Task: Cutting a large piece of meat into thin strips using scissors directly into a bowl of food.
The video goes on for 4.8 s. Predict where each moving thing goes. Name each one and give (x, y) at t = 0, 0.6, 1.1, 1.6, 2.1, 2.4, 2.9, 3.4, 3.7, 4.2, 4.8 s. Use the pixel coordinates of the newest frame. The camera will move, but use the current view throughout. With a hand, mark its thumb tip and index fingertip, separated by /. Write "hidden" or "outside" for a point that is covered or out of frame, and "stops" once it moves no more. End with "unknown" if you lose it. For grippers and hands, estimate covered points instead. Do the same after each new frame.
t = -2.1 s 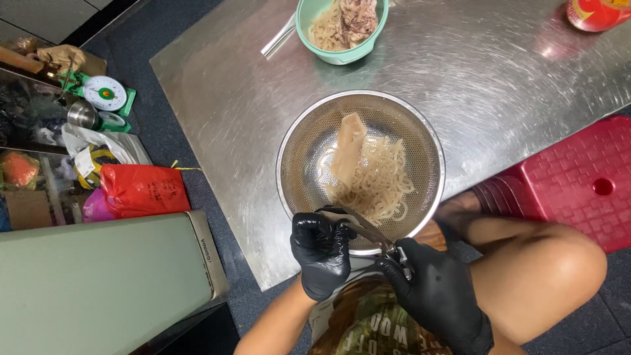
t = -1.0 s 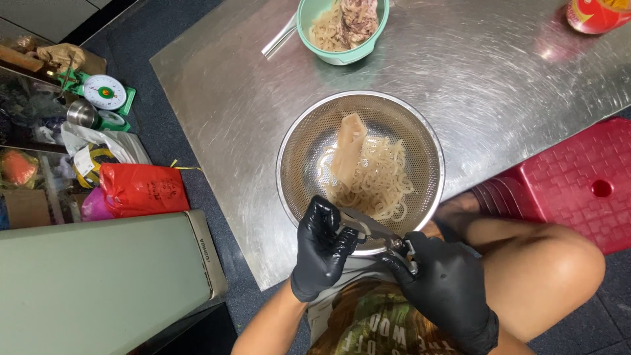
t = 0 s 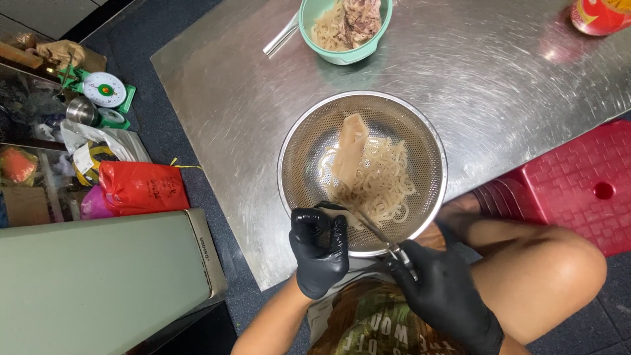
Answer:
metal kitchen scissors: (388, 245) (388, 242) (394, 239) (394, 241) (397, 240) (410, 238) (392, 214) (385, 215) (372, 238) (371, 242) (374, 243)
small pale piece of pork skin: (340, 216) (340, 216) (348, 221) (353, 225) (340, 212) (354, 232) (350, 224) (337, 216) (343, 216) stops
left hand: (340, 217)/(331, 223) (341, 218)/(332, 226) (345, 224)/(331, 229) (348, 222)/(334, 227) (344, 220)/(330, 221) (341, 242)/(346, 233) (335, 222)/(336, 207) (332, 217)/(326, 208) (334, 215)/(328, 207) (337, 218)/(332, 212) (335, 217)/(335, 206)
right hand: (388, 259)/(393, 255) (382, 257)/(396, 248) (383, 254)/(404, 256) (387, 252)/(409, 259) (395, 252)/(399, 249) (393, 262)/(379, 250) (363, 229)/(377, 233) (369, 235)/(375, 233) (373, 262)/(382, 271) stops

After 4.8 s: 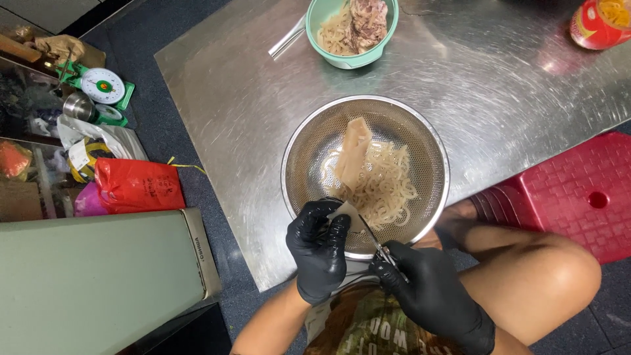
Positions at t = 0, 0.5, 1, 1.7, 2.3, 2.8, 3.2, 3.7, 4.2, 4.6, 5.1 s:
left hand: (340, 217)/(340, 206) (341, 216)/(339, 208) (347, 219)/(349, 213) (342, 216)/(338, 206) (348, 219)/(344, 211) (345, 215)/(343, 209) (345, 213)/(343, 207) (355, 217)/(352, 218) (352, 217)/(354, 216) (343, 210)/(338, 204) (344, 211)/(341, 206)
right hand: (375, 262)/(384, 275) (376, 262)/(385, 274) (377, 262)/(384, 276) (379, 262)/(387, 274) (382, 262)/(386, 276) (382, 262)/(371, 254) (380, 265)/(379, 268) (378, 256)/(384, 265) (380, 261)/(382, 266) (380, 265)/(385, 269) (380, 263)/(390, 269)

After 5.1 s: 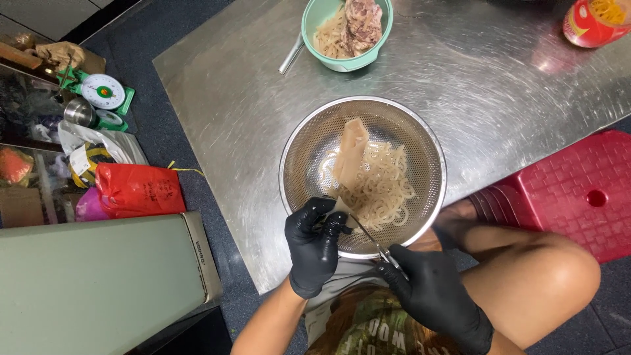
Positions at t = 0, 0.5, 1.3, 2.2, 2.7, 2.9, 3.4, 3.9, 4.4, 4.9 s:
left hand: (340, 213)/(338, 207) (339, 214)/(337, 208) (350, 219)/(341, 237) (344, 216)/(349, 225) (338, 213)/(343, 228) (334, 222)/(333, 206) (333, 217)/(334, 204) (338, 213)/(338, 230) (344, 216)/(336, 228) (344, 218)/(351, 234)
right hand: (378, 265)/(388, 271) (379, 266)/(381, 268) (378, 259)/(392, 270) (379, 266)/(373, 257) (380, 268)/(373, 254) (380, 267)/(377, 263) (378, 267)/(371, 258) (378, 268)/(381, 264) (379, 262)/(387, 269) (377, 262)/(389, 273)

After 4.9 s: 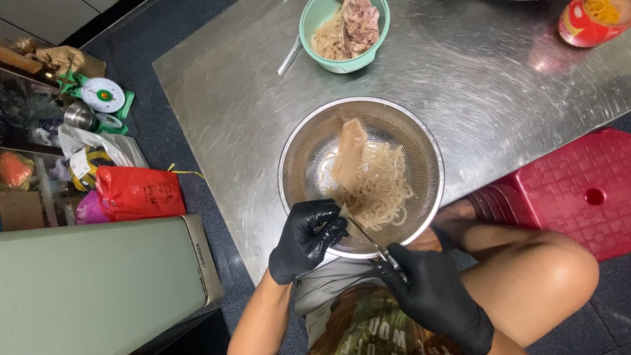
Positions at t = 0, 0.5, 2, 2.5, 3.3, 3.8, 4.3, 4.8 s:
left hand: (344, 217)/(351, 233) (346, 218)/(344, 235) (340, 222)/(341, 233) (341, 219)/(348, 228) (338, 221)/(343, 230) (335, 220)/(343, 229) (341, 222)/(346, 234) (336, 217)/(336, 227)
right hand: (377, 261)/(389, 272) (374, 258)/(388, 269) (380, 270)/(379, 269) (376, 270)/(382, 273) (375, 271)/(376, 265) (376, 267)/(377, 262) (374, 260)/(378, 262) (384, 267)/(377, 275)

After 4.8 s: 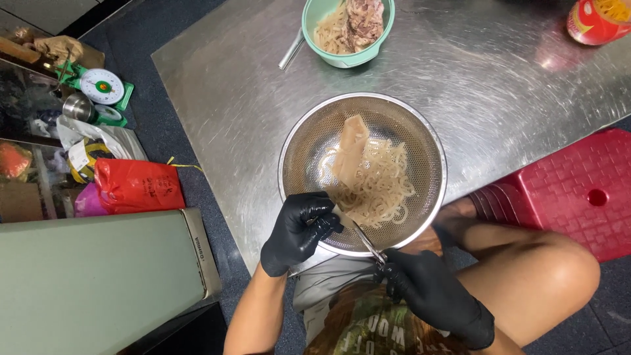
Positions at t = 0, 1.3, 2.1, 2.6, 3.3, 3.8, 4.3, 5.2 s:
metal kitchen scissors: (375, 250) (375, 248) (375, 251) (373, 250) (376, 248) (377, 245) (379, 246) (408, 241)
left hand: (337, 215)/(337, 226) (339, 224)/(335, 239) (336, 218)/(325, 232) (333, 224)/(315, 243) (338, 216)/(312, 234) (336, 213)/(338, 212) (334, 212)/(334, 225) (347, 234)/(346, 238)
right hand: (384, 266)/(377, 274) (375, 264)/(392, 271) (379, 268)/(379, 268) (377, 266)/(379, 262) (375, 263)/(385, 266) (378, 260)/(394, 270) (379, 262)/(388, 269) (392, 268)/(383, 261)

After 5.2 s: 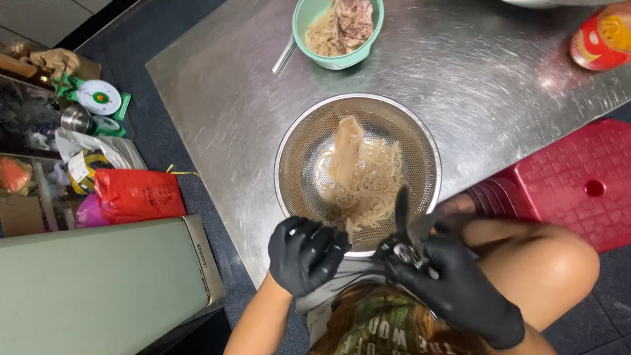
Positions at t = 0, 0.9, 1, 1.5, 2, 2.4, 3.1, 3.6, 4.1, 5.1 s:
metal kitchen scissors: (404, 240) (370, 220) (371, 220) (389, 256) (385, 254) (384, 261) (383, 264) (378, 264) (377, 263) (385, 239)
small pale piece of pork skin: hidden (331, 242) (329, 241) (332, 227) (342, 228) (337, 236) (338, 239) (348, 246) (347, 243) hidden
left hand: (344, 234)/(342, 238) (354, 238)/(355, 235) (355, 236)/(354, 238) (338, 231)/(326, 225) (345, 231)/(336, 226) (338, 237)/(343, 229) (343, 249)/(354, 236) (360, 258)/(369, 248) (357, 255)/(369, 247) (316, 185)/(324, 172)
right hand: (389, 267)/(380, 260) (361, 241)/(364, 238) (359, 237)/(362, 233) (384, 277)/(387, 262) (381, 273)/(381, 258) (380, 282)/(375, 264) (378, 281)/(377, 269) (372, 281)/(376, 279) (370, 279)/(369, 264) (386, 263)/(406, 265)

